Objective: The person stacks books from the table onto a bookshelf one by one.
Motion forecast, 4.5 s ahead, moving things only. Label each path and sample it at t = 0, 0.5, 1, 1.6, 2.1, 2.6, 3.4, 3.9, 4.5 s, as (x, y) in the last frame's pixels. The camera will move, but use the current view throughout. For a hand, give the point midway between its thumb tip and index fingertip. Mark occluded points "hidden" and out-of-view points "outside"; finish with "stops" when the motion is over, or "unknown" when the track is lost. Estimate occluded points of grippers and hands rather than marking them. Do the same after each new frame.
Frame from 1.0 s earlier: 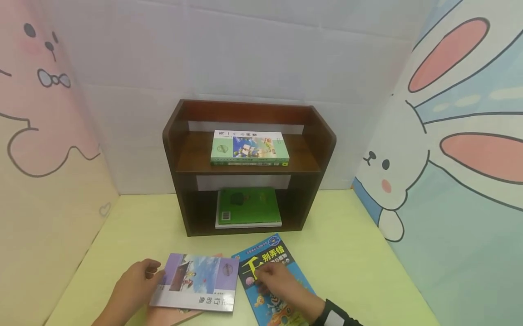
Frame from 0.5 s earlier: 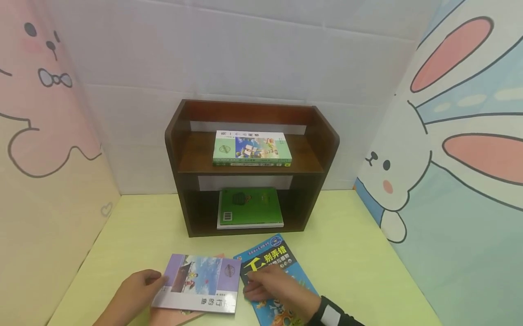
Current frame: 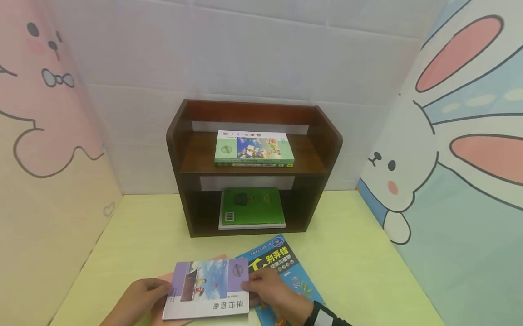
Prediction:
purple and white book: (208, 288) (216, 289) (241, 286) (245, 260) (254, 224) (255, 202) (253, 200) (252, 204) (252, 206)
left hand: (170, 288) (179, 290) (203, 286) (208, 260) (220, 224) (222, 203) (223, 202) (223, 206) (223, 207)
right hand: (240, 285) (249, 284) (272, 284) (276, 258) (283, 220) (281, 199) (278, 196) (276, 201) (275, 204)

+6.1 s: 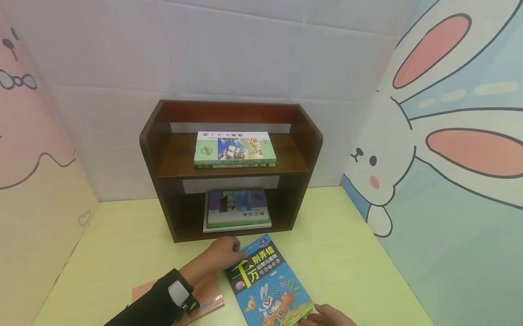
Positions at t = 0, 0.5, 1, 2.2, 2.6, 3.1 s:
blue book with cartoon rabbit: (267, 283) (269, 284) (268, 283) (236, 275) (235, 245) (236, 201)
left hand: (242, 253) (238, 262) (236, 263) (192, 274) (181, 246) (180, 202)

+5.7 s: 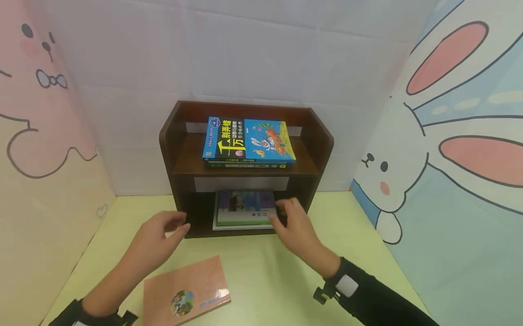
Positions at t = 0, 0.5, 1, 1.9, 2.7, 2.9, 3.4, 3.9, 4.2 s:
salmon pink book: (186, 292) (186, 292) (203, 290) (224, 284) (238, 268) (239, 258) (242, 222) (245, 189) (247, 159)

